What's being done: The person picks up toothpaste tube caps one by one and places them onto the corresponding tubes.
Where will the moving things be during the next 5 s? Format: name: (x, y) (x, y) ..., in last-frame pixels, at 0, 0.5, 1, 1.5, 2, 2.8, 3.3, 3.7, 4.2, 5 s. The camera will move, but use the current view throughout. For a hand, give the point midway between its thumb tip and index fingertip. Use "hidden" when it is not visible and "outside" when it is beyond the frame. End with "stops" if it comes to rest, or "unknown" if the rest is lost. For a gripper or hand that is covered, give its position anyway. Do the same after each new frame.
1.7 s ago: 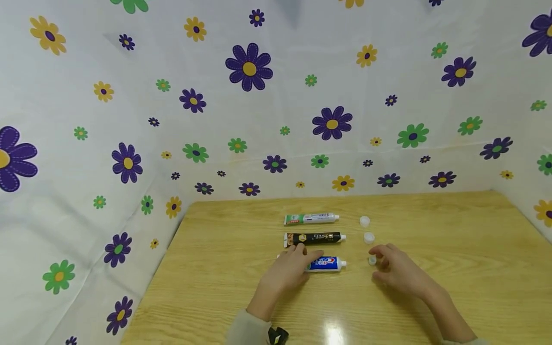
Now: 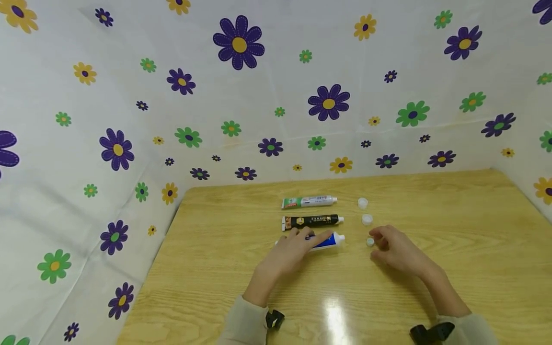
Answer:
blue and green toothpaste tube: (312, 241) (312, 237) (311, 225) (309, 217) (310, 213) (315, 220) (317, 222) (317, 226) (316, 226) (315, 230)
small white toothpaste cap: (370, 241) (370, 241) (370, 241) (367, 230) (366, 220) (363, 223) (362, 223) (362, 224) (361, 225) (360, 229)
left hand: (308, 235) (305, 231) (307, 222) (304, 215) (304, 212) (308, 219) (309, 222) (312, 226) stops
right hand: (355, 239) (353, 237) (353, 238) (349, 227) (346, 218) (346, 222) (345, 222) (344, 223) (345, 224) (347, 228)

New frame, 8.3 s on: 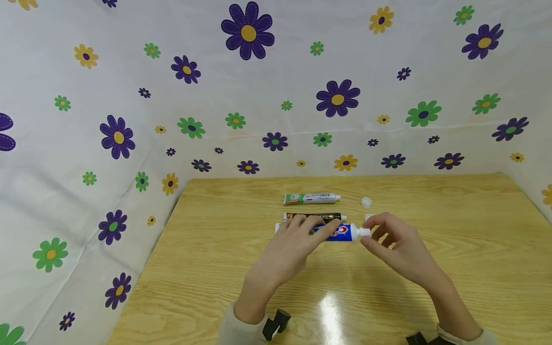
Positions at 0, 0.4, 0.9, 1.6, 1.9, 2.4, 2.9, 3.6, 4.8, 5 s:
blue and green toothpaste tube: (317, 232) (317, 231) (316, 231) (315, 231) (315, 231) (314, 231) (315, 210) (312, 215) stops
small white toothpaste cap: (365, 233) (364, 232) (363, 233) (363, 234) (362, 234) (361, 233) (359, 209) (355, 215) (350, 218) (350, 216)
left hand: (311, 229) (309, 228) (309, 229) (309, 229) (309, 230) (309, 229) (307, 209) (305, 211) stops
right hand: (351, 230) (350, 229) (350, 227) (349, 231) (349, 232) (347, 230) (345, 206) (341, 212) stops

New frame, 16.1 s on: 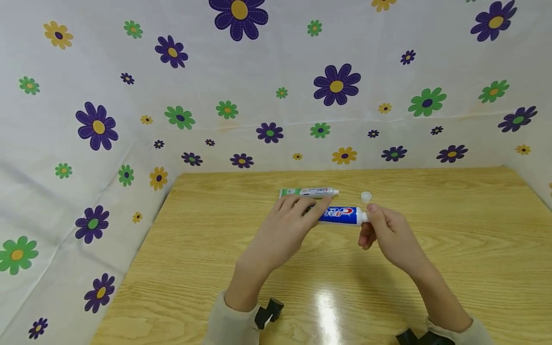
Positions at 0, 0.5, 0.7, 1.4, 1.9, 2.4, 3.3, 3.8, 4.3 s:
blue and green toothpaste tube: (319, 214) (321, 214) (320, 211) (324, 213) (343, 213) (334, 227) (329, 247) stops
small white toothpaste cap: (365, 217) (368, 216) (367, 215) (371, 213) (396, 208) (377, 224) (367, 247) stops
left hand: (312, 209) (312, 208) (303, 202) (303, 206) (297, 215) (290, 226) (286, 240) stops
right hand: (350, 216) (353, 214) (353, 214) (358, 211) (374, 207) (363, 223) (352, 246) stops

